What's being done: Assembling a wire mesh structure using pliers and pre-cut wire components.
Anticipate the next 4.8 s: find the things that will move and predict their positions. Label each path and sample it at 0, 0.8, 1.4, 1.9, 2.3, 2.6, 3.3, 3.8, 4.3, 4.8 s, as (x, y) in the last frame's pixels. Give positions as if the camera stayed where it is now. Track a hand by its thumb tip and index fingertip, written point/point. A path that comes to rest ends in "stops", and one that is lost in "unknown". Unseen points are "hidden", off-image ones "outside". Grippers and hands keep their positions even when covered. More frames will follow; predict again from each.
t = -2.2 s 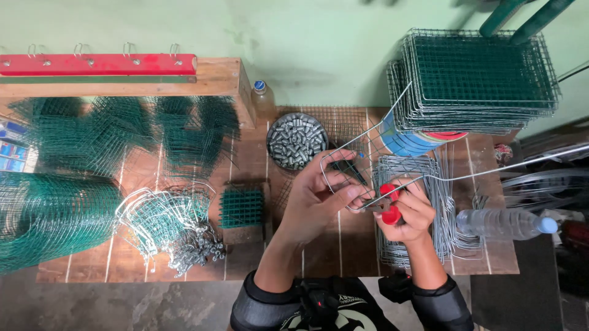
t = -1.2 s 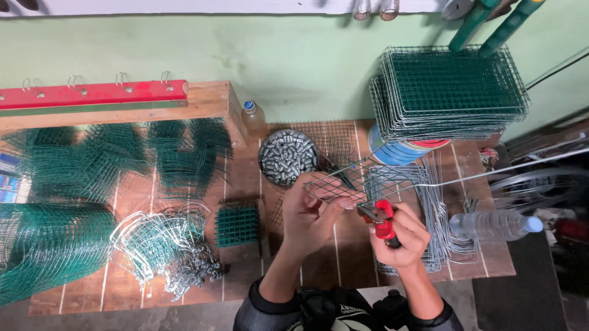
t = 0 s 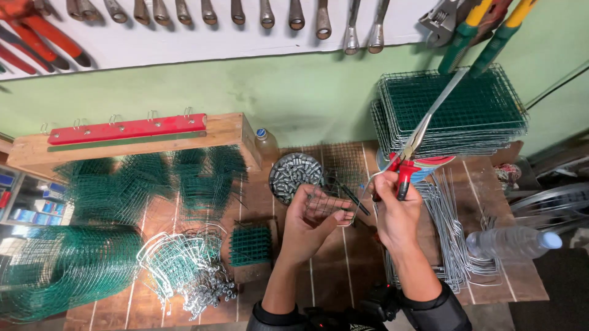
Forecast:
red-handled needle-nose pliers: (403, 162) (402, 166) (412, 165) (396, 163) (394, 162) (387, 165) (378, 170) (370, 179) (371, 191) (371, 181)
small green wire mesh piece: (329, 206) (341, 209) (347, 213) (344, 209) (334, 210) (332, 207) (316, 199) (325, 191) (331, 194) (334, 194)
long bent silver wire: (385, 169) (386, 174) (386, 179) (378, 178) (374, 177) (367, 180) (339, 167) (335, 164) (343, 157) (345, 159)
left hand: (339, 213)/(325, 198) (329, 191)/(347, 194) (329, 188)/(351, 192) (329, 185)/(348, 187) (324, 183)/(337, 182) (323, 185)/(331, 182) (293, 175)/(295, 168) (311, 188)/(317, 164) (320, 187)/(328, 166) (320, 188)/(327, 166)
right hand: (384, 179)/(380, 173) (373, 182)/(374, 177) (383, 180)/(380, 175) (376, 175)/(373, 178) (374, 175)/(372, 176) (369, 177)/(367, 179) (373, 186)/(363, 184) (352, 199)/(353, 190) (360, 192)/(363, 187) (366, 194)/(361, 195)

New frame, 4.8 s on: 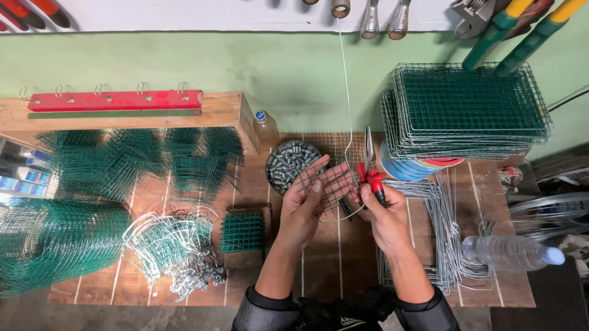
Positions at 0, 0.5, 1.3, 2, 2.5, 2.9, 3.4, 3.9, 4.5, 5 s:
red-handled needle-nose pliers: (372, 175) (370, 171) (373, 172) (366, 167) (375, 168) (376, 169) (363, 168) (361, 166) (370, 189) (368, 195)
small green wire mesh piece: (332, 188) (332, 191) (329, 194) (330, 193) (331, 193) (331, 194) (330, 196) (330, 195) (317, 191) (316, 190)
long bent silver wire: (347, 150) (346, 152) (345, 155) (351, 157) (351, 158) (350, 159) (351, 158) (353, 161) (331, 153) (333, 155)
left hand: (318, 181)/(327, 157) (317, 183)/(327, 160) (302, 180)/(329, 164) (308, 183)/(332, 167) (312, 185)/(334, 169) (309, 185)/(333, 170) (310, 185)/(332, 171) (313, 187)/(333, 173) (303, 188)/(314, 164) (308, 191)/(317, 166)
right hand: (366, 189)/(360, 188) (361, 189)/(359, 189) (362, 188)/(363, 186) (355, 191)/(357, 194) (354, 185)/(359, 181) (361, 186)/(359, 185) (354, 186)/(356, 188) (350, 187)/(351, 188) (367, 205)/(373, 195) (366, 214)/(381, 212)

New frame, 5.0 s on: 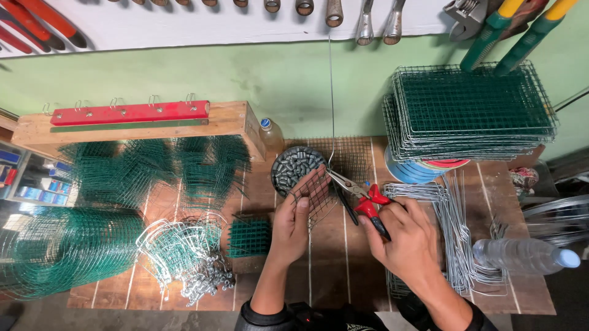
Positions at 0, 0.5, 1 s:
red-handled needle-nose pliers: (366, 200) (377, 211) (380, 215)
small green wire mesh piece: (314, 195) (314, 207) (314, 212)
long bent silver wire: (330, 160) (337, 175) (362, 181)
left hand: (306, 196)/(315, 171) (289, 201)/(307, 178) (303, 217)/(259, 178)
right hand: (364, 219)/(379, 216) (380, 230)/(393, 226) (386, 234)/(395, 227)

